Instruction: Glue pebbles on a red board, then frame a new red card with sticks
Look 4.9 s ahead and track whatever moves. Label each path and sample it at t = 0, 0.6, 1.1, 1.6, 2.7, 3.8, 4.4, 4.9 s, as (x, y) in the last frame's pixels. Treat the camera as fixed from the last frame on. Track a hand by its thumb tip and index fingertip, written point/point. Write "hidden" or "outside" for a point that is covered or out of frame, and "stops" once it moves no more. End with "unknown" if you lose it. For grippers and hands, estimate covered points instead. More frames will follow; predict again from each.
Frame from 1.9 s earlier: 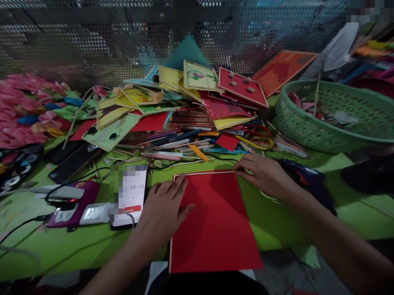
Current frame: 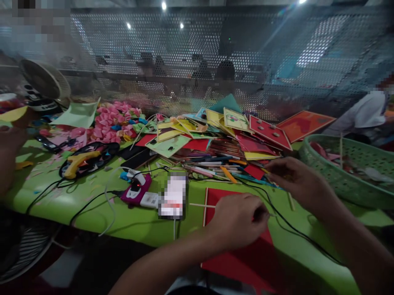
thin wooden stick: (227, 209) (226, 211) (225, 209) (217, 198) (224, 199) (222, 197) (223, 199) (222, 201)
orange-handled cutter: (228, 175) (228, 175) (233, 169) (267, 170) (268, 202) (265, 199) stops
left hand: (263, 215)/(264, 217) (259, 217)/(259, 219) (257, 213)/(256, 214) (245, 191)/(247, 195) (247, 184)/(247, 188) (243, 187)/(242, 191) (244, 189)/(245, 196) (242, 189)/(244, 196)
right hand: (268, 175)/(265, 171) (227, 177)/(231, 160) (234, 172)/(233, 159) (267, 175)/(255, 165) (262, 215)/(248, 183) (255, 207)/(246, 189) (255, 208)/(248, 193) (257, 208)/(246, 194)

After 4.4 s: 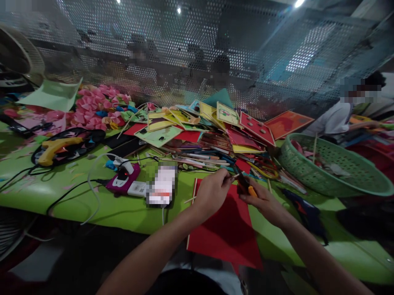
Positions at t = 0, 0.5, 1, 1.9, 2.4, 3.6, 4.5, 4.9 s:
thin wooden stick: (211, 188) (210, 190) (207, 188) (204, 189) (218, 186) (217, 181) (221, 181) (220, 176)
orange-handled cutter: (249, 188) (247, 190) (246, 172) (217, 159) stops
left hand: (230, 179)/(231, 185) (229, 179)/(230, 185) (230, 180)/(230, 183) (218, 188)/(226, 183) (209, 193)/(213, 183) (203, 203)/(204, 185) (199, 202)/(203, 186) (202, 202)/(204, 191)
right hand: (238, 196)/(234, 183) (240, 197)/(232, 184) (238, 177)/(235, 160) (231, 171)/(226, 168) (239, 188)/(236, 188) (237, 185)/(230, 185) (242, 184)/(240, 187) (244, 179)/(240, 179)

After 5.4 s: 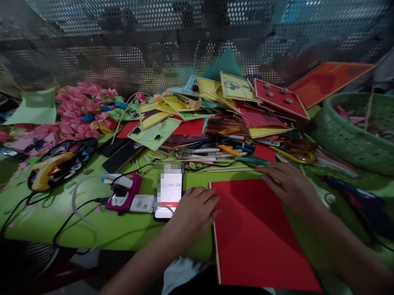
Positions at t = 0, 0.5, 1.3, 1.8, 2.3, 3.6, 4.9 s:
blue hot glue gun: (360, 203) (360, 203) (358, 194) outside outside (247, 190) hidden
left hand: (219, 209)/(220, 200) (215, 204)/(217, 208) (215, 207)/(220, 208) (215, 211)/(220, 210) (216, 218)/(222, 212) (226, 239)/(218, 216) (227, 240)/(218, 215)
right hand: (263, 175)/(253, 170) (251, 184)/(246, 181) (357, 206)/(378, 208) outside (367, 209)/(366, 201) (238, 201)/(243, 207) unknown

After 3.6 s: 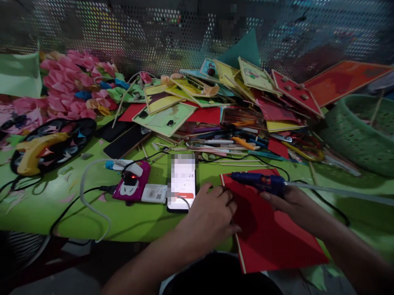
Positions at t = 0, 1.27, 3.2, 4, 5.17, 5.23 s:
blue hot glue gun: (265, 183) hidden (277, 183) stops

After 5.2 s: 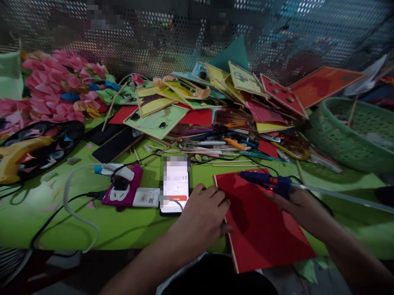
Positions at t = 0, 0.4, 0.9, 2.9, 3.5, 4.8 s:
blue hot glue gun: (270, 182) (275, 181) hidden (283, 181) (280, 181) (279, 181)

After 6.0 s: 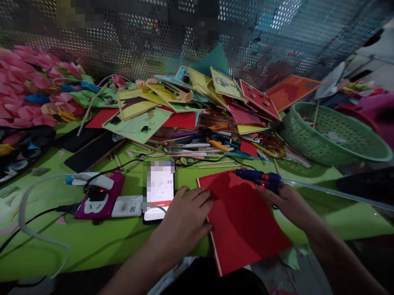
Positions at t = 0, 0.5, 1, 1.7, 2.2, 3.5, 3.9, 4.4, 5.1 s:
blue hot glue gun: (262, 179) (270, 180) (269, 179) (271, 179) (276, 178) stops
right hand: (256, 188)/(266, 198) (263, 187)/(276, 201) (262, 186)/(277, 201) (263, 187)/(278, 199) (267, 186)/(282, 199) (269, 184)/(283, 199) (269, 185)/(283, 199) (266, 185)/(279, 198) (268, 185)/(275, 195)

